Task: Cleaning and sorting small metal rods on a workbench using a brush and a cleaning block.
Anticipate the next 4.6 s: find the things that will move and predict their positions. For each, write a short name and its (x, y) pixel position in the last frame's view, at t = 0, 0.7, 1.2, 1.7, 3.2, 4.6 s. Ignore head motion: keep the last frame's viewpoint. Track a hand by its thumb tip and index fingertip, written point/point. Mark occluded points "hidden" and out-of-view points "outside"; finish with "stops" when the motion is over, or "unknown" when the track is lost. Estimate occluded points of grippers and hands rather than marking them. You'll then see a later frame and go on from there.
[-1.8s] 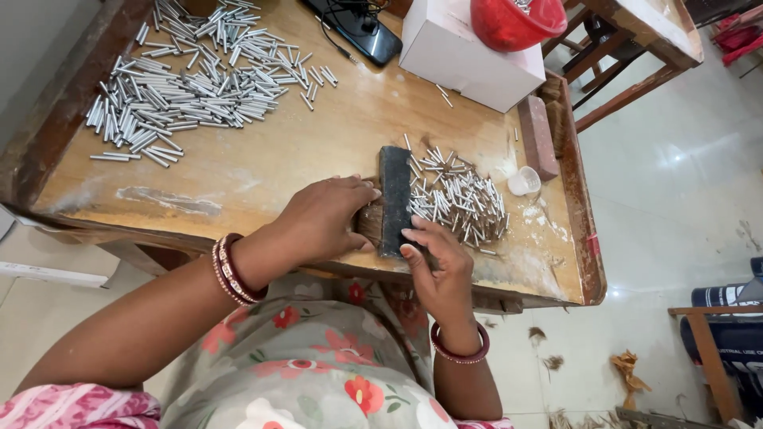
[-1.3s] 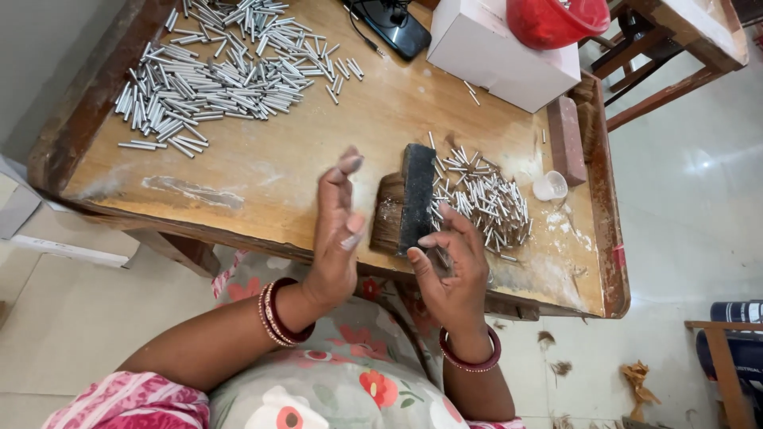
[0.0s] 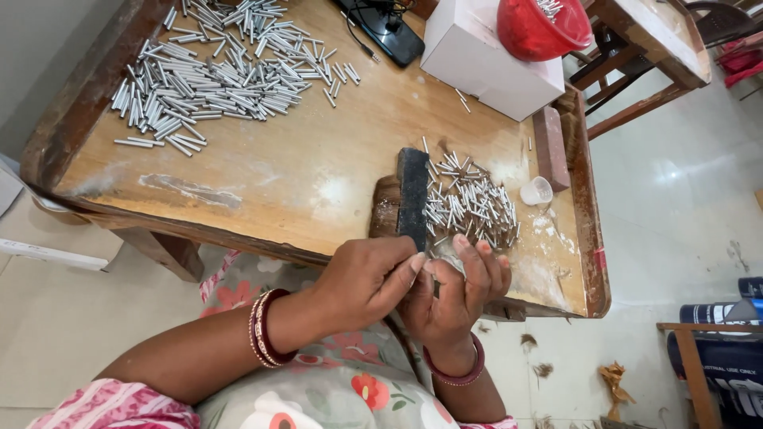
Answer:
small tuft of brown bristles: hidden (415, 261) (428, 267) (440, 264) (447, 272) (438, 284)
left hand: (419, 263)/(406, 268) (414, 267)/(406, 274) (382, 227)/(374, 223) (245, 113)/(245, 108) (433, 267)/(436, 263) (426, 278)/(427, 282)
right hand: (427, 270)/(434, 264) (419, 293)/(423, 254) (434, 275)/(433, 267) (459, 273)/(460, 265) (437, 290)/(461, 275) (433, 286)/(447, 287)

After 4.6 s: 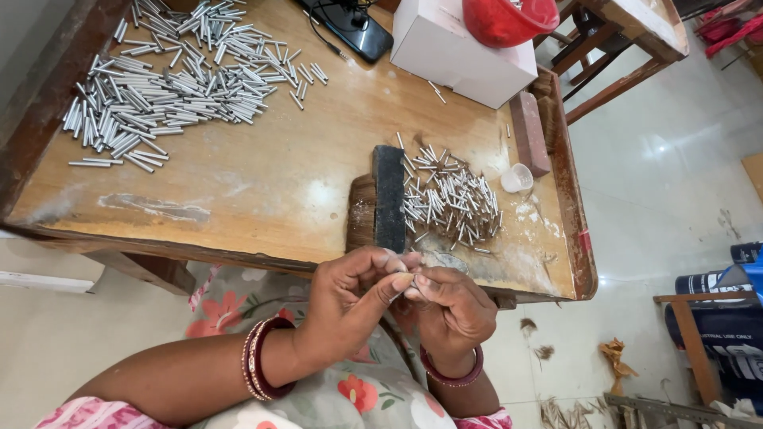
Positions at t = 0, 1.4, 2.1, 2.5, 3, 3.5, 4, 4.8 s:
small tuft of brown bristles: hidden hidden (396, 273) (393, 262) (394, 272) (418, 265) (415, 267) (419, 279)
small silver metal tube: hidden hidden hidden hidden hidden hidden (405, 257) (413, 272)
left hand: (400, 276)/(402, 280) (355, 260)/(349, 252) (396, 277)/(384, 280) (387, 267)/(375, 278) (383, 268)/(372, 268) (199, 113)/(201, 116) (400, 255)/(401, 250) (403, 270)/(408, 270)
right hand: (410, 283)/(424, 284) (369, 252)/(374, 248) (406, 277)/(403, 272) (400, 296)/(404, 259) (402, 279)/(406, 274) (433, 273)/(436, 266) (431, 283)/(428, 274) (412, 282)/(429, 280)

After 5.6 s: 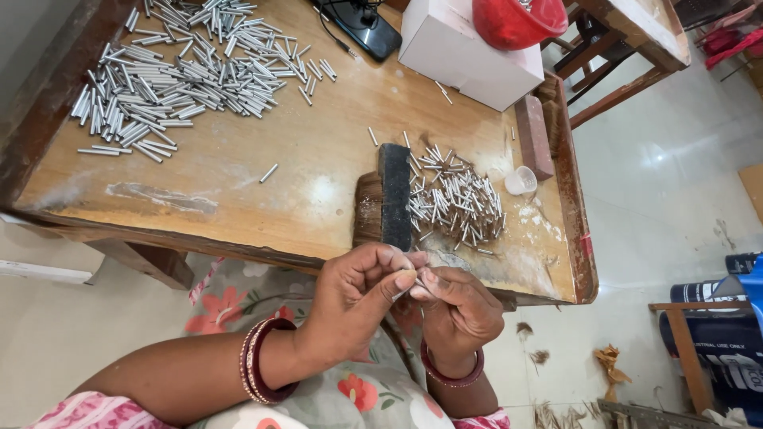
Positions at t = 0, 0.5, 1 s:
left hand: (407, 275)/(404, 284) (359, 227)/(358, 189) (309, 209)/(292, 165)
right hand: (425, 276)/(429, 279) (437, 230)/(448, 217) (372, 257)/(376, 250)

